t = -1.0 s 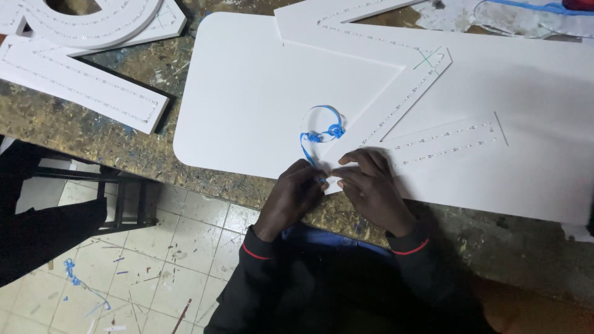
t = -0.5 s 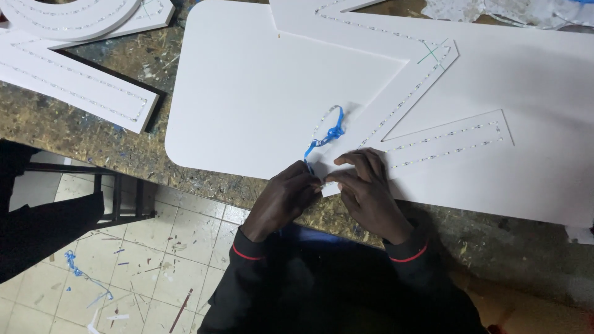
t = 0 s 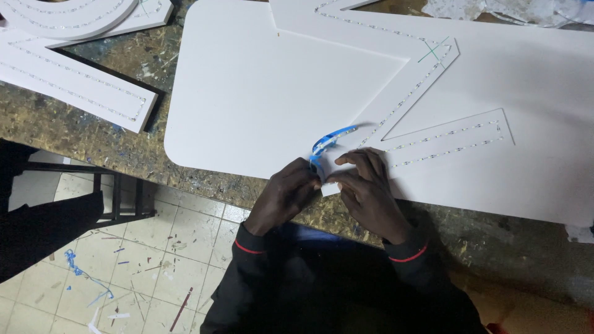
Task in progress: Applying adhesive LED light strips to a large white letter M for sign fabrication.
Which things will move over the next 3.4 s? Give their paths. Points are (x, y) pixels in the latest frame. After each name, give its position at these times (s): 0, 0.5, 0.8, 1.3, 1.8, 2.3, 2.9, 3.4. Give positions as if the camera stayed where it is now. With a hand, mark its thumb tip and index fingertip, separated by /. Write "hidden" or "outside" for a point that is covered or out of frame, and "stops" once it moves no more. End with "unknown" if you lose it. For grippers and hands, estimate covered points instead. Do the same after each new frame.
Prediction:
LED strip with blue peel-off backing: (327, 142) (330, 136) (328, 132) (334, 131) (333, 130) (308, 94) (301, 113) (300, 115)
left hand: (320, 185)/(326, 184) (322, 187)/(321, 179) (322, 182)/(329, 178) (328, 177)/(329, 171) (321, 144)/(323, 138) (284, 47)/outside (322, 162)/(322, 155) (326, 165)/(320, 152)
right hand: (340, 184)/(328, 182) (341, 184)/(333, 183) (341, 184)/(334, 185) (340, 188)/(329, 185) (345, 187)/(329, 185) (343, 185)/(330, 184) (342, 186)/(323, 173) (342, 169)/(324, 154)

